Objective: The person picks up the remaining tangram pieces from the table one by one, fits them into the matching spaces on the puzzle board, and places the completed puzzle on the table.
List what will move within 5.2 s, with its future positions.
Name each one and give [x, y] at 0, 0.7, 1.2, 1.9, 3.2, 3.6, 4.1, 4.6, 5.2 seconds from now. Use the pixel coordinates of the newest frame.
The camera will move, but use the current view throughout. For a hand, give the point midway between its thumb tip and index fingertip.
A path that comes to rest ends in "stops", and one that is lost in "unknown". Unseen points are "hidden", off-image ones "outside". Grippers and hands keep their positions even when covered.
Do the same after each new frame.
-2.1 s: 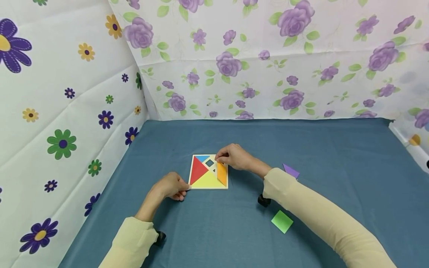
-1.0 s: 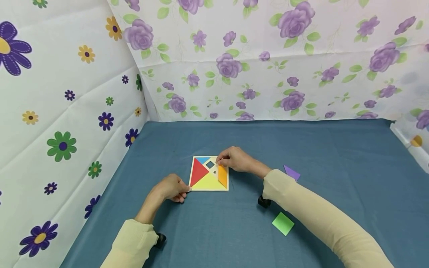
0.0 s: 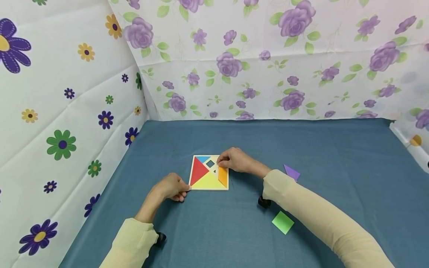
right hand: [215, 164] [215, 165] [216, 165] [216, 166] [231, 170] [241, 176] [251, 183] [257, 188] [266, 200]

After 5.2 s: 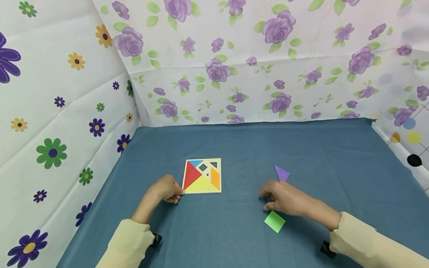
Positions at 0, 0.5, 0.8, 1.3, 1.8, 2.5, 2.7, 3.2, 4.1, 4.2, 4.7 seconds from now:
right hand: [257, 200] [262, 213] [264, 217] [266, 220] [265, 219] [266, 221] [267, 221] [267, 221] [269, 220] stops

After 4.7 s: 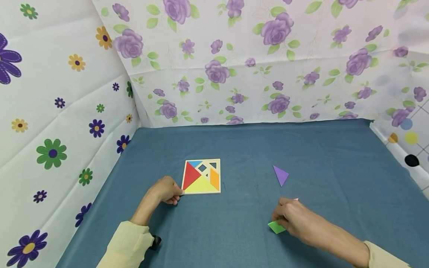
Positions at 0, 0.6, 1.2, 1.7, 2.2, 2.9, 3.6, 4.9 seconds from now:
green square tangram piece: [278, 226] [278, 229] [280, 228] [279, 225] [276, 209] [272, 192] [259, 183] [242, 168]
right hand: [271, 220] [273, 225] [276, 224] [275, 219] [270, 204] [268, 187] [256, 178] [241, 164]

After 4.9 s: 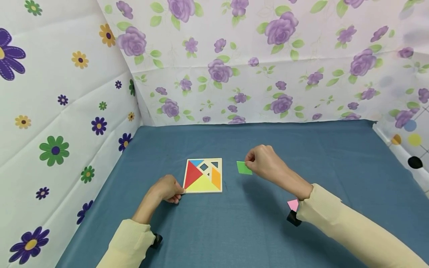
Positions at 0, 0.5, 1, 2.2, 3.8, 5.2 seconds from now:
green square tangram piece: [245, 167] [240, 165] [234, 161] [224, 160] [211, 161] [204, 164]
right hand: [243, 163] [238, 160] [234, 157] [225, 157] [212, 160] [205, 161]

